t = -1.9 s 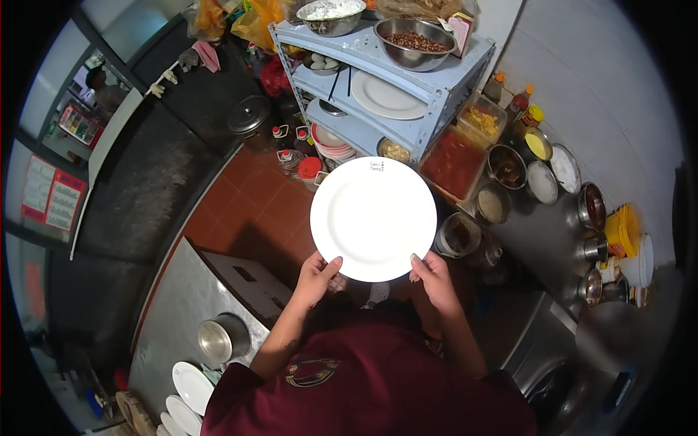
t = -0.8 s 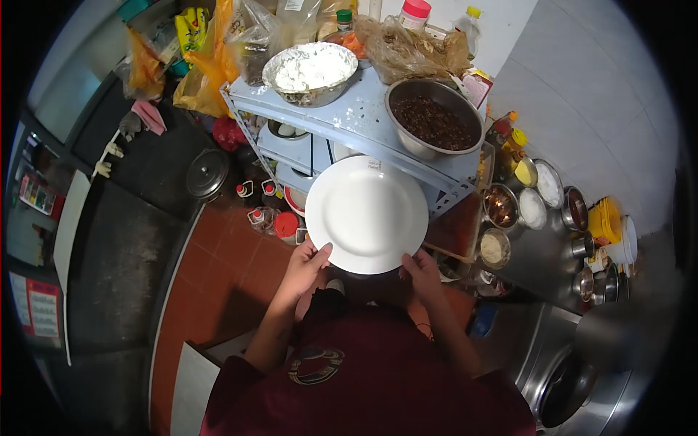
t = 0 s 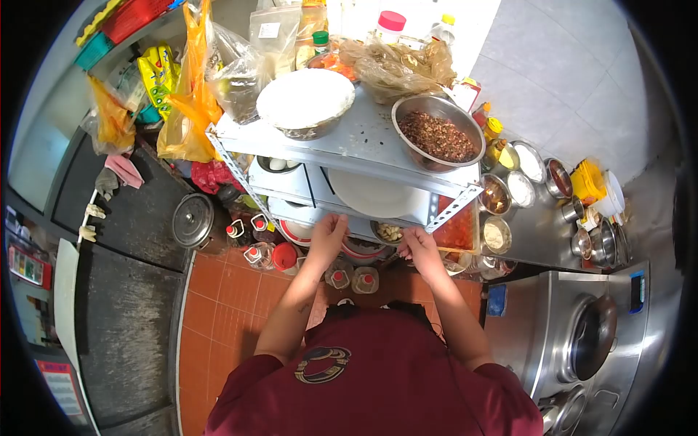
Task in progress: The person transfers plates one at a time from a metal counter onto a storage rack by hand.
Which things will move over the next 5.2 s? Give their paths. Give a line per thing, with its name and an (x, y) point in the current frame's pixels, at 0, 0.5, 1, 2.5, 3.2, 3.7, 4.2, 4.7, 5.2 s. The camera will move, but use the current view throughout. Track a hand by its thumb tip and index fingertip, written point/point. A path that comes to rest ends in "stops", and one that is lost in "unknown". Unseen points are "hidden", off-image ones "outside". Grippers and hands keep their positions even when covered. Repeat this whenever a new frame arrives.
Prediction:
left hand: (345, 216)/(345, 226) (344, 254)/(344, 260) (351, 275)/(351, 284) outside outside outside outside outside outside
right hand: (407, 231)/(401, 235) (393, 256)/(390, 260) (401, 266)/(398, 271) (435, 392)/(436, 392) outside outside outside outside outside

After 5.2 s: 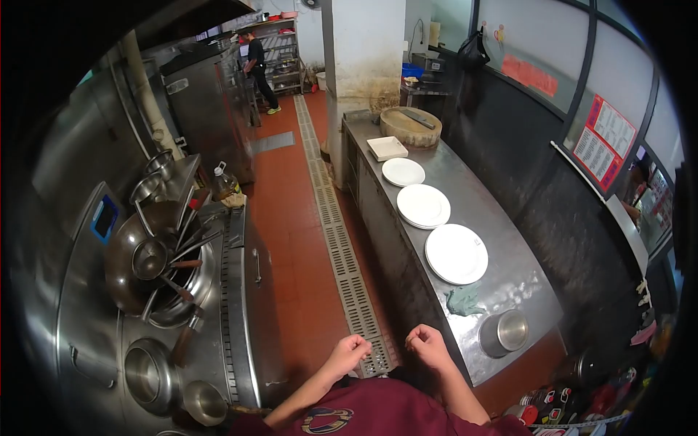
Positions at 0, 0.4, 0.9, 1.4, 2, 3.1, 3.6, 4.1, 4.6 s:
left hand: (369, 344)/(368, 348) (361, 333)/(360, 336) (380, 292)/(379, 295) (424, 259)/(422, 261) (434, 249)/(428, 248) (432, 243)/(422, 243) (436, 241)/(429, 243) (437, 238)/(431, 241) (432, 242)/(423, 244)
right hand: (412, 340)/(410, 340) (406, 329)/(404, 329) (427, 288)/(425, 288) (461, 282)/(458, 285) (454, 278)/(452, 281) (449, 270)/(444, 269) (450, 269)/(447, 269) (453, 265)/(450, 266) (447, 268)/(445, 270)

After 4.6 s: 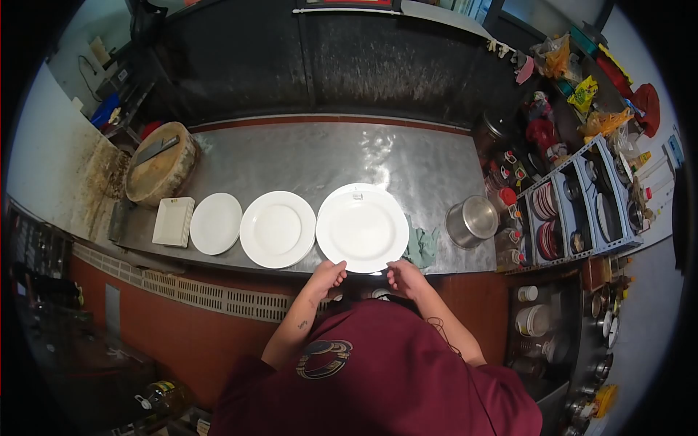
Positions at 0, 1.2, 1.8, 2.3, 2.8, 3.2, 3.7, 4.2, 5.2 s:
large white plate: (362, 228) (362, 246) (393, 255) (472, 296) (506, 329) (518, 335) (542, 316) (565, 297) (590, 261)
left hand: (345, 262)/(343, 274) (344, 274)/(342, 285) (372, 290)/(371, 295) (441, 331)/(437, 331) (475, 354)/(469, 354) (489, 356)/(481, 357) (517, 331)/(510, 334) (548, 305)/(542, 304) (582, 273)/(579, 273)
right hand: (390, 263)/(392, 267) (388, 276)/(389, 279) (419, 298)/(417, 298) (474, 345)/(472, 345) (497, 373)/(496, 371) (506, 376)/(505, 375) (533, 351)/(527, 352) (555, 317)/(545, 323) (584, 284)/(578, 287)

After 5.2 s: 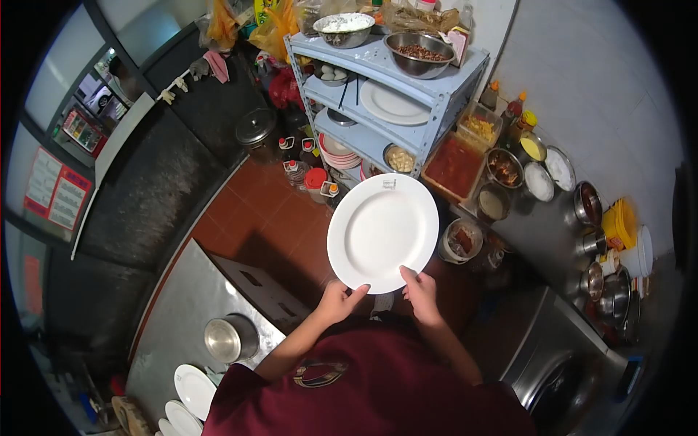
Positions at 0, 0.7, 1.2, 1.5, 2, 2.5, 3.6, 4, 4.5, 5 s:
large white plate: (383, 233) (375, 189) (375, 141) (375, 130) (386, 115) (390, 106) stops
left hand: (366, 288)/(367, 284) (365, 226)/(365, 236) (345, 154)/(346, 163) (340, 131)/(343, 140) (342, 112)/(349, 115) (347, 126)/(354, 129) (333, 147)/(338, 148) (370, 180)/(373, 180) (387, 253)/(387, 249) (358, 327)/(355, 322)
right hand: (404, 269)/(402, 277) (410, 222)/(407, 228) (392, 167)/(392, 175) (384, 154)/(382, 160) (379, 135)/(379, 135) (377, 133)/(379, 131) (379, 124)/(381, 124) (392, 175)/(389, 178) (411, 237)/(408, 240) (365, 300)/(364, 303)

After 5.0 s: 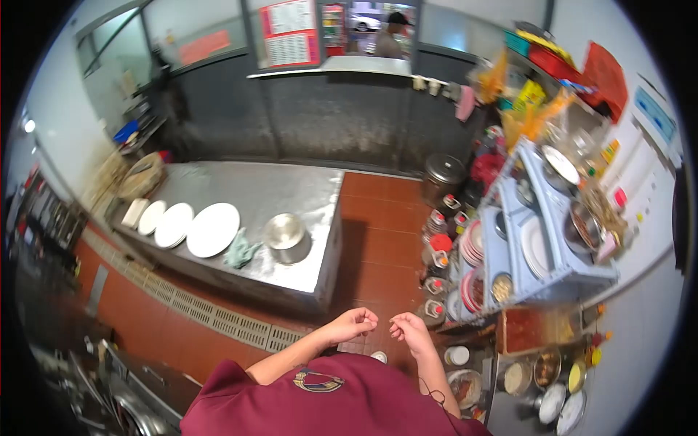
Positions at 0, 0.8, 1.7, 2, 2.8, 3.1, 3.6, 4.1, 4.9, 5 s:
left hand: (375, 324)/(376, 322) (217, 355)/(220, 355) (149, 323)/(151, 325) (144, 318)/(146, 320) (144, 304)/(146, 307) (148, 294)/(150, 293) (165, 269)/(166, 268) (182, 254)/(183, 258) (181, 246)/(182, 251) (183, 245)/(183, 250)
right hand: (397, 320)/(393, 321) (208, 354)/(210, 358) (142, 318)/(145, 321) (139, 314)/(140, 317) (139, 300)/(140, 302) (156, 287)/(156, 290) (189, 259)/(190, 263) (205, 252)/(204, 256) (202, 246)/(201, 251) (201, 248)/(200, 252)

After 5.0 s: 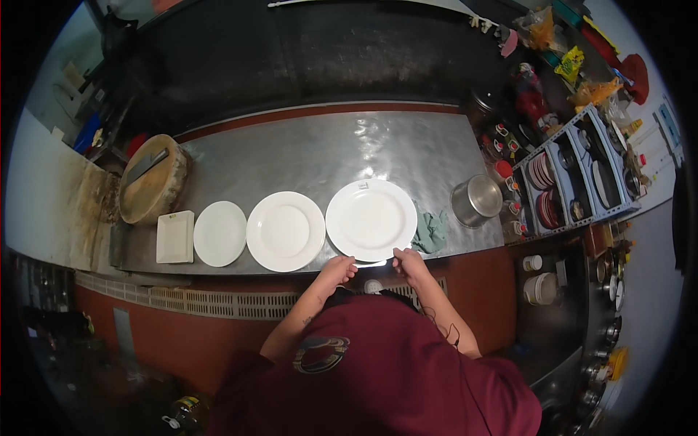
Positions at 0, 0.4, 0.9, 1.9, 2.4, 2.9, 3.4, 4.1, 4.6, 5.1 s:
large white plate: (372, 220) (374, 230) (372, 235) (384, 245) (453, 267) (503, 300) (522, 307) (562, 268) (572, 250) (590, 237)
left hand: (353, 258)/(353, 265) (352, 260)/(354, 269) (352, 262)/(351, 270) (360, 275)/(360, 279) (430, 293)/(427, 295) (487, 318)/(482, 320) (513, 321)/(507, 323) (550, 268)/(544, 271) (565, 251)/(563, 253) (589, 245)/(586, 247)
right hand: (394, 249)/(397, 256) (395, 263)/(398, 269) (394, 267)/(393, 271) (401, 286)/(398, 288) (461, 312)/(456, 317) (504, 342)/(498, 345) (520, 344)/(516, 345) (562, 295)/(556, 298) (571, 277)/(567, 280) (596, 266)/(592, 266)

